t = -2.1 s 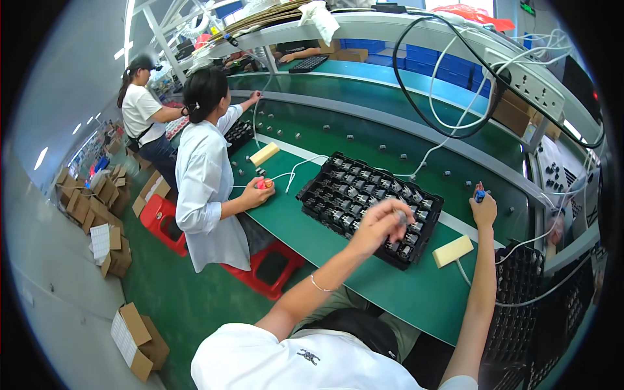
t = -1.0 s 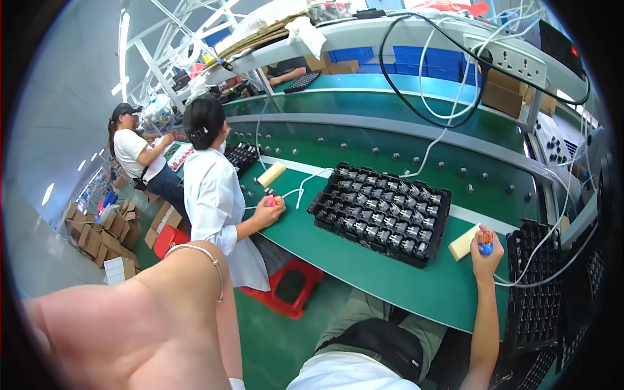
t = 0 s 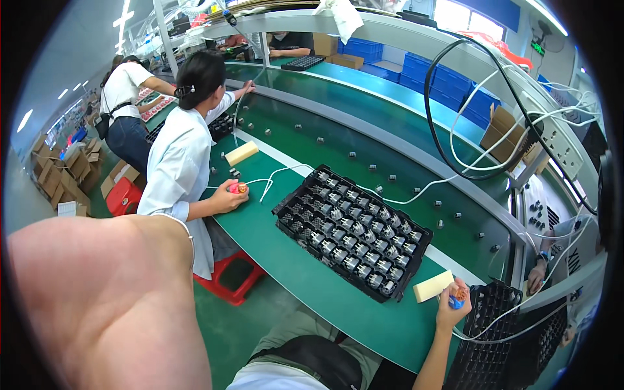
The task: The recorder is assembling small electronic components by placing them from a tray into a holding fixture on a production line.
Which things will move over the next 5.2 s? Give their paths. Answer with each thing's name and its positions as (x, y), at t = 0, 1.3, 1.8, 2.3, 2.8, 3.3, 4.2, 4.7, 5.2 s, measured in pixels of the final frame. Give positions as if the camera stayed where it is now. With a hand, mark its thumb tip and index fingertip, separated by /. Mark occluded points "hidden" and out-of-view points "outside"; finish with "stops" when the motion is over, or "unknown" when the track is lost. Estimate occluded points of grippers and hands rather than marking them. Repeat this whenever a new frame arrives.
blue and orange handheld test fixture with white cable: (456, 297) (470, 292) (454, 288) (452, 290) (467, 282) (446, 279) (448, 281) (462, 230) (472, 260)
small gray two-prong charger module: hidden (450, 289) (444, 289) (451, 300) (459, 292) hidden hidden hidden (461, 253)
left hand: (234, 177)/(242, 183) (449, 289)/(451, 279) (434, 287)/(435, 278) (436, 295)/(434, 284) (419, 257)/(417, 243) (293, 208)/(281, 208) (294, 202)/(286, 201) (313, 187)/(299, 188) (310, 185)/(304, 186)
right hand: (447, 288)/(456, 280) (477, 286)/(474, 276) (460, 279)/(457, 271) (456, 282)/(447, 279) (458, 278)/(464, 273) (436, 281)/(447, 278) (439, 279)/(449, 271) (456, 233)/(461, 233) (464, 253)/(471, 244)

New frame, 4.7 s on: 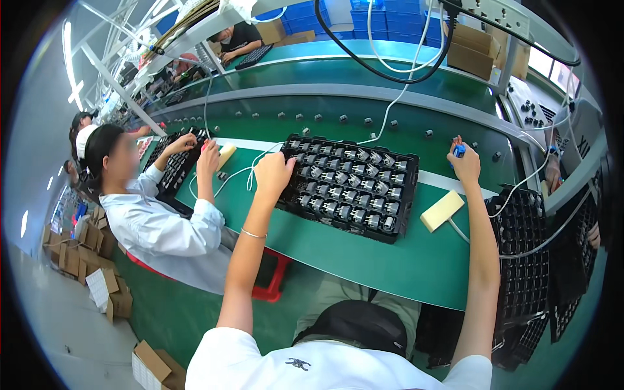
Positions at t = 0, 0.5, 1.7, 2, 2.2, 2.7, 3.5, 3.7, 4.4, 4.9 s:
blue and orange handheld test fixture with white cable: (458, 148) (474, 173) (483, 214) (477, 220) (480, 224) (472, 222) (474, 215) (471, 221) (474, 209) (458, 207)
left hand: (293, 159)/(281, 165) (289, 158)/(284, 161) (430, 206)/(428, 194) (460, 229)/(454, 220) (463, 230)/(457, 221) (456, 230)/(450, 224) (457, 218)/(451, 215) (459, 221)/(452, 218) (421, 246)/(421, 222) (323, 246)/(323, 234)
right hand: (452, 153)/(458, 151) (461, 168)/(466, 156) (490, 207)/(483, 197) (483, 210)/(475, 201) (485, 213)/(477, 205) (476, 211)/(466, 208) (475, 211)/(468, 204) (475, 214)/(465, 209) (464, 210)/(477, 195) (449, 217)/(460, 203)

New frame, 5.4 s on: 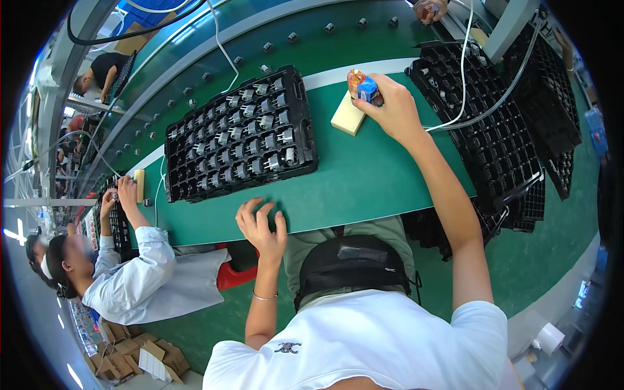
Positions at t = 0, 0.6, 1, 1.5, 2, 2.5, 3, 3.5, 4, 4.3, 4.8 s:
blue and orange handheld test fixture with white cable: (364, 87) (362, 88) (364, 85) (358, 25) (349, 29) (408, 80) (397, 84) (402, 87) (402, 89) (408, 88) (403, 87)
small gray two-prong charger module: hidden hidden hidden hidden hidden hidden hidden hidden hidden (203, 115) (300, 111)
left hand: (276, 212)/(271, 205) (277, 213)/(274, 206) (278, 211)/(275, 204) (289, 206)/(283, 202) (234, 195)/(225, 192) (180, 152)/(173, 152) (174, 148)/(169, 146) (178, 138)/(175, 138) (173, 130)/(170, 129) (198, 110)/(202, 107) (275, 100)/(302, 102)
right hand: (356, 102)/(366, 82) (356, 103)/(367, 85) (357, 102)/(365, 82) (347, 33)/(349, 11) (335, 32)/(338, 16) (394, 70)/(397, 56) (378, 77)/(383, 62) (385, 80)/(389, 64) (382, 79)/(387, 65) (388, 79)/(394, 65) (389, 78)/(396, 66)

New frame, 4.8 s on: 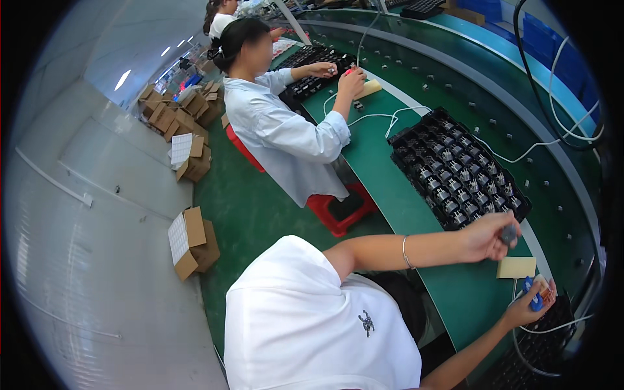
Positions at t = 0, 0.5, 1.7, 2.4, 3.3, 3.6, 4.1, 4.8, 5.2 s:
blue and orange handheld test fixture with white cable: (537, 293) (523, 289) (524, 279) (520, 318) (513, 301) (515, 297) (515, 292) (505, 306) (506, 302)
small gray two-prong charger module: (508, 234) (506, 266) (510, 265) (515, 301) (507, 286) (506, 285) (508, 280) (499, 291) (499, 284)
left hand: (509, 210)/(514, 233) (502, 275)/(508, 262) (509, 265)/(520, 245) (187, 287)/(229, 170) (374, 124)/(376, 97) (436, 117)/(428, 101) (429, 126)/(420, 123) (451, 118)/(441, 110) (491, 179)/(490, 184)
right hand: (541, 280)/(550, 280) (530, 284)/(529, 273) (523, 277)/(531, 262) (519, 310)/(528, 306) (512, 295)/(520, 293) (512, 291)/(523, 289) (514, 284)/(526, 282) (503, 298)/(516, 295) (505, 293)/(520, 289)

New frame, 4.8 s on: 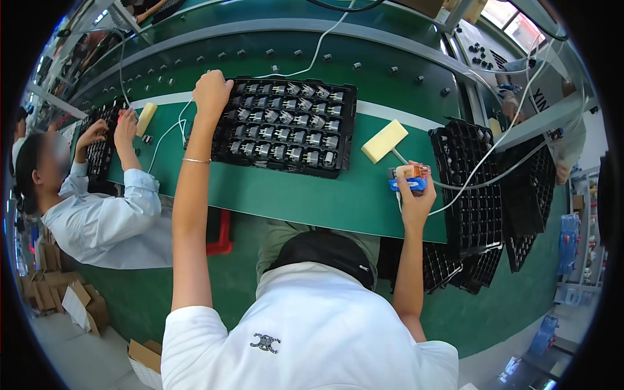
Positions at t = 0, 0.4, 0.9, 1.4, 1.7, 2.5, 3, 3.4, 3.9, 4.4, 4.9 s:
blue and orange handheld test fixture with white cable: (409, 178) (408, 177) (406, 181) (411, 154) (405, 135) (400, 134) (396, 81) (390, 111) (374, 158) (375, 169) (400, 137)
small gray two-prong charger module: (393, 174) (387, 171) (384, 178) (393, 150) hidden hidden hidden hidden hidden (363, 83) (363, 83)
small gray two-prong charger module: hidden (316, 118) (368, 168) (349, 172) (334, 181) (341, 203) (329, 210) (311, 171) (338, 162) (348, 174) hidden
left hand: (231, 81)/(218, 82) (299, 104)/(303, 108) (366, 175)/(365, 158) (353, 176)/(349, 165) (334, 184)/(333, 177) (335, 210)/(332, 202) (339, 211)/(336, 201) (337, 177)/(328, 163) (352, 172)/(340, 159) (357, 185)/(346, 163) (246, 129)/(226, 134)
right hand: (401, 175)/(411, 162) (400, 173)/(410, 157) (408, 174)/(404, 159) (408, 148)/(409, 139) (394, 138)/(405, 128) (388, 137)/(400, 132) (386, 85)/(396, 76) (378, 106)/(381, 99) (375, 153)/(368, 142) (378, 162)/(366, 153) (395, 136)/(404, 127)

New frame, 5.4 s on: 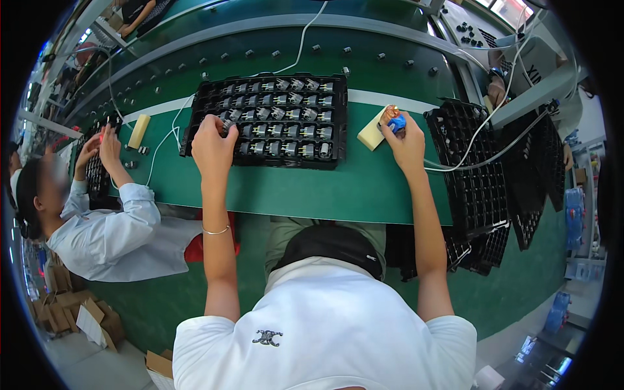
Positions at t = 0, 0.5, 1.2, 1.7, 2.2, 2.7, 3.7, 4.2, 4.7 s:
blue and orange handheld test fixture with white cable: (394, 120) (395, 119) (395, 61) (364, 139) (394, 126) (395, 122) (394, 70) (380, 96) (365, 144)
small gray two-prong charger module: (227, 125) (244, 127) (301, 149) (340, 145) (375, 130) hidden hidden hidden (368, 74)
small gray two-prong charger module: hidden hidden hidden hidden hidden hidden (281, 156) (319, 139) (342, 152)
left hand: (233, 126)/(221, 128) (244, 132)/(244, 124) (299, 154)/(294, 142) (337, 151)/(336, 138) (275, 148)/(261, 140) (231, 143)/(218, 150) (279, 156)/(284, 145) (317, 148)/(305, 139) (345, 158)/(332, 148)
right hand: (385, 125)/(394, 119) (386, 121)/(394, 114) (383, 67)/(392, 64) (357, 139)/(353, 124) (387, 126)/(385, 119) (384, 127)/(395, 115) (383, 76)/(393, 69) (369, 92)/(366, 81) (359, 144)/(352, 128)

